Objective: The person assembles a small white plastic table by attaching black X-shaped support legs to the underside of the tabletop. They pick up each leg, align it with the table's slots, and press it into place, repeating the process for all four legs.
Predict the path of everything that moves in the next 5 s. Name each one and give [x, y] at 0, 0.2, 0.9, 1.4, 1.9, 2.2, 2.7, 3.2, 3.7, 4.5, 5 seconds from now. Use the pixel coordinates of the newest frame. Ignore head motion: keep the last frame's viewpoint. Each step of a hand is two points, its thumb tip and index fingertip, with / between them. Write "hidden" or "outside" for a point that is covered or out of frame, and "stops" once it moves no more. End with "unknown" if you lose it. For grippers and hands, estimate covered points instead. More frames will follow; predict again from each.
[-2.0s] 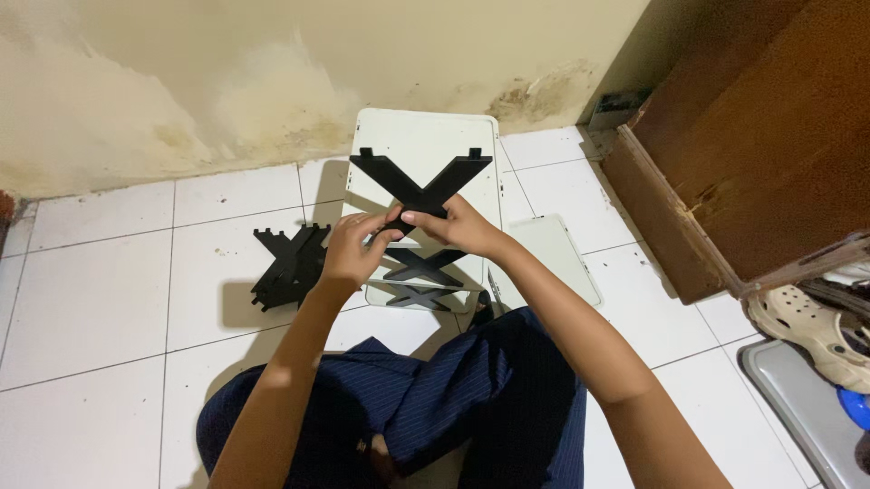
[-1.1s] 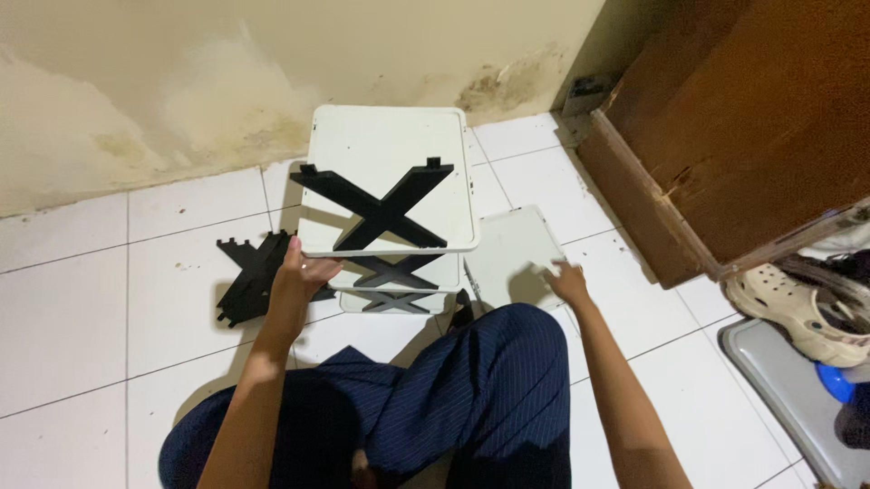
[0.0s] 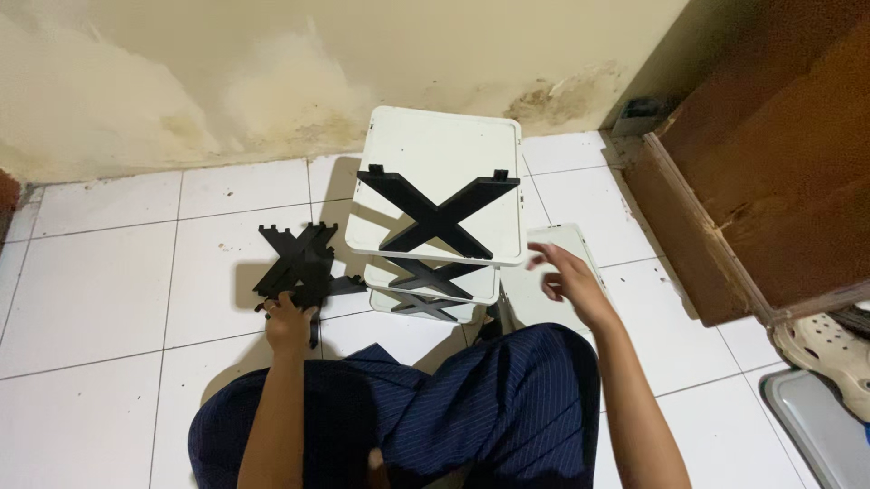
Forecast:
black X-shaped leg with single tabs: [435, 220] [433, 213] [367, 182] [361, 139] [357, 142] [357, 142] [357, 142] [344, 145] stops
left hand: [319, 310]/[284, 295] [317, 308]/[286, 295] [318, 308]/[289, 298] [321, 308]/[294, 301] [320, 311]/[293, 301] [318, 309]/[292, 301] [341, 285]/[360, 285] [408, 251]/[413, 253] [409, 253]/[425, 256] [420, 258]/[423, 253] [410, 257]/[419, 254]
right hand: [550, 248]/[530, 250] [524, 216]/[506, 235] [468, 237]/[459, 250] [413, 257]/[407, 265] [442, 274]/[457, 235] [435, 264]/[437, 233] [450, 272]/[473, 256] [449, 279]/[460, 256] [455, 278]/[466, 256] [454, 277]/[469, 257] [519, 253]/[528, 248]

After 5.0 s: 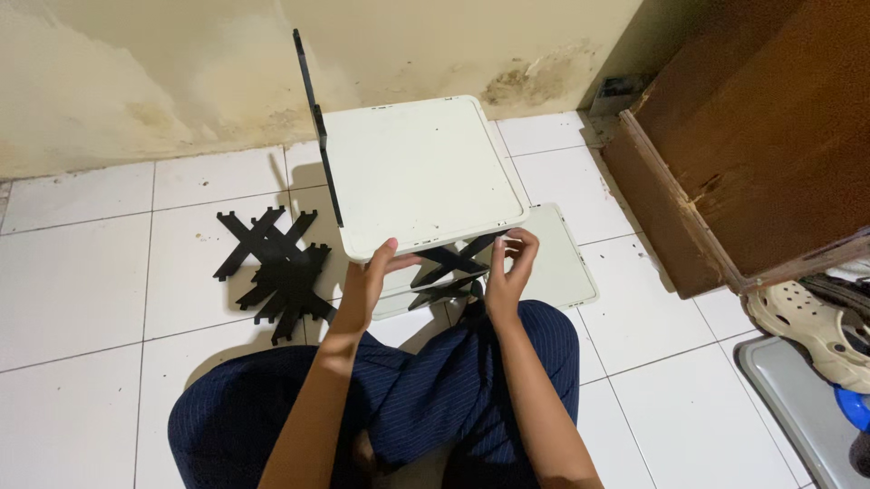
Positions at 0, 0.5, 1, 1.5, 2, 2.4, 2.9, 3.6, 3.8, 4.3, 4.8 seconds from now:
black X-shaped leg with forked tabs: hidden hidden hidden hidden [291, 274] [290, 274] [252, 266] [282, 246] [388, 222] [515, 241] [602, 218]
left hand: [392, 245]/[401, 242] [371, 234]/[384, 239] [374, 238]/[393, 254] [354, 255]/[384, 269] [291, 310]/[263, 288] [299, 314]/[275, 301] [234, 301]/[230, 305] [273, 310]/[271, 291] [360, 296]/[364, 271] [450, 317]/[445, 272] [383, 307]/[385, 281]
right hand: [500, 240]/[509, 234] [461, 257]/[466, 261] [456, 263]/[464, 258] [480, 256]/[474, 264] [512, 246]/[488, 255] [514, 244]/[492, 257] [520, 245]/[495, 253] [536, 257]/[525, 252] [519, 262]/[496, 245] [527, 257]/[518, 247] [601, 240]/[596, 231]

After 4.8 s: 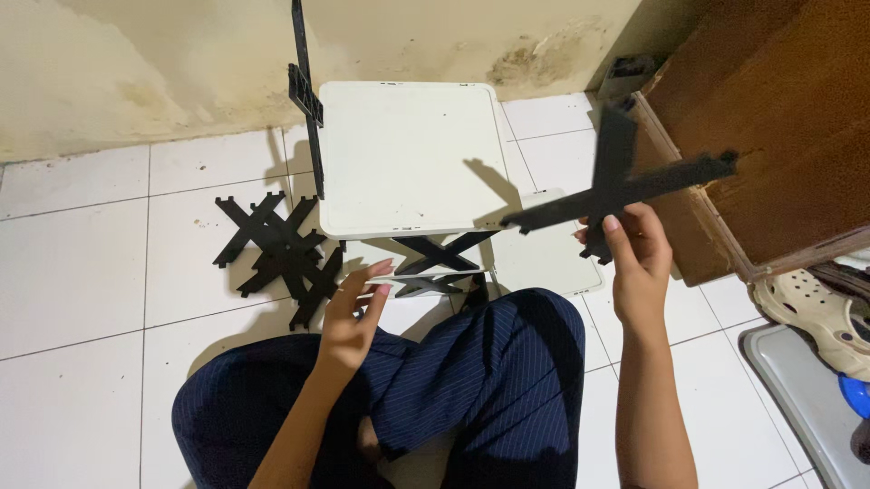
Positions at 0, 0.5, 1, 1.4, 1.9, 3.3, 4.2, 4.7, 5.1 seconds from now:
black X-shaped leg with forked tabs: [610, 196] [582, 185] [529, 196] [490, 181] [475, 172] [472, 180] [463, 176] [463, 178] [467, 183]
left hand: [384, 289]/[386, 262] [379, 230]/[382, 228] [389, 226]/[395, 229] [388, 223]/[398, 231] [397, 225]/[405, 227] [386, 241]/[373, 248] [419, 218]/[418, 215] [417, 219]/[418, 212] [418, 220]/[420, 207]
right hand: [609, 219]/[604, 210] [582, 208]/[578, 194] [551, 203]/[550, 200] [479, 206]/[512, 169] [468, 169]/[492, 175] [440, 190]/[455, 180] [539, 182]/[528, 177] [501, 215]/[497, 203] [498, 219]/[501, 207]

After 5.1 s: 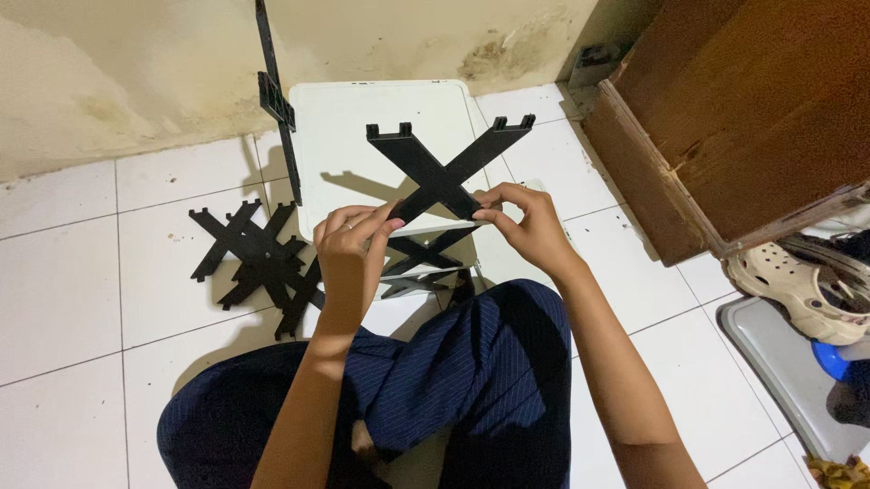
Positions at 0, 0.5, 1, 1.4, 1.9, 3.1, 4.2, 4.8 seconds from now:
white plastic tiered table: [389, 175] [389, 175] [389, 175] [389, 175] [389, 175] [389, 175] [407, 213] [395, 187]
black X-shaped leg with single tabs: [279, 105] [279, 105] [279, 105] [279, 105] [279, 105] [279, 105] [293, 200] [292, 123]
black X-shaped leg with forked tabs: [442, 182] [440, 185] [439, 189] [440, 192] [440, 193] [445, 190] [573, 233] [470, 211]
left hand: [394, 221]/[396, 209] [400, 213]/[405, 201] [398, 216]/[406, 207] [399, 218]/[404, 209] [401, 219]/[405, 209] [402, 223]/[403, 211] [352, 311]/[335, 285] [342, 234]/[304, 205]
right hand: [475, 215]/[477, 204] [474, 219]/[479, 214] [474, 218]/[483, 210] [474, 220]/[482, 212] [472, 221]/[483, 212] [436, 224]/[441, 205] [545, 245]/[532, 253] [435, 228]/[437, 196]

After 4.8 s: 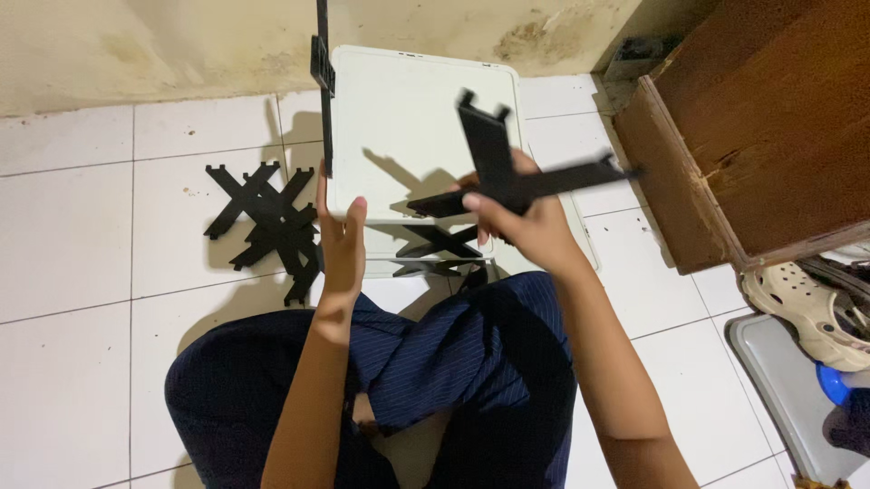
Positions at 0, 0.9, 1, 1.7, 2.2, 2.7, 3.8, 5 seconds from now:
black X-shaped leg with forked tabs: [503, 189] [481, 164] [478, 165] [472, 169] [462, 175] [473, 173] [485, 181] [481, 179]
right hand: [465, 203]/[469, 170] [436, 170]/[437, 185] [434, 171]/[437, 185] [431, 180]/[431, 187] [422, 188]/[422, 195] [435, 182]/[432, 194] [448, 188]/[441, 189] [450, 184]/[443, 189]

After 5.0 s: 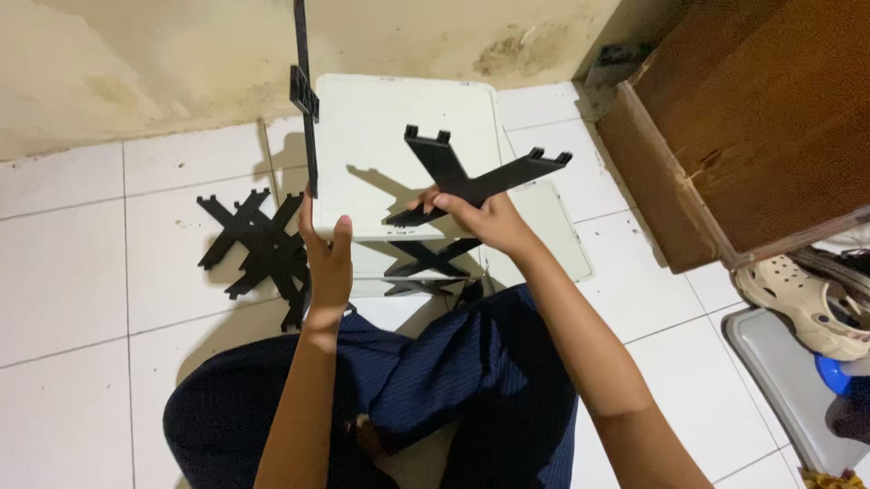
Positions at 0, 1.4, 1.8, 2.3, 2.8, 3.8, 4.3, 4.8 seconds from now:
black X-shaped leg with single tabs: [306, 98] [306, 98] [306, 98] [306, 98] [306, 98] [299, 89] [314, 54] [369, 33]
black X-shaped leg with forked tabs: [465, 193] [463, 183] [462, 182] [459, 185] [458, 189] [460, 191] [426, 189] [342, 176]
left hand: [345, 220]/[310, 190] [394, 224]/[387, 223] [391, 221]/[390, 222] [397, 215]/[402, 212] [400, 220]/[400, 221] [315, 226]/[306, 203] [304, 302]/[281, 290] [311, 306]/[279, 286]
right hand: [435, 200]/[428, 205] [436, 185]/[428, 199] [434, 183]/[427, 198] [429, 189]/[428, 203] [424, 195]/[422, 210] [427, 197]/[421, 204] [394, 189]/[389, 196] [317, 178]/[310, 170]

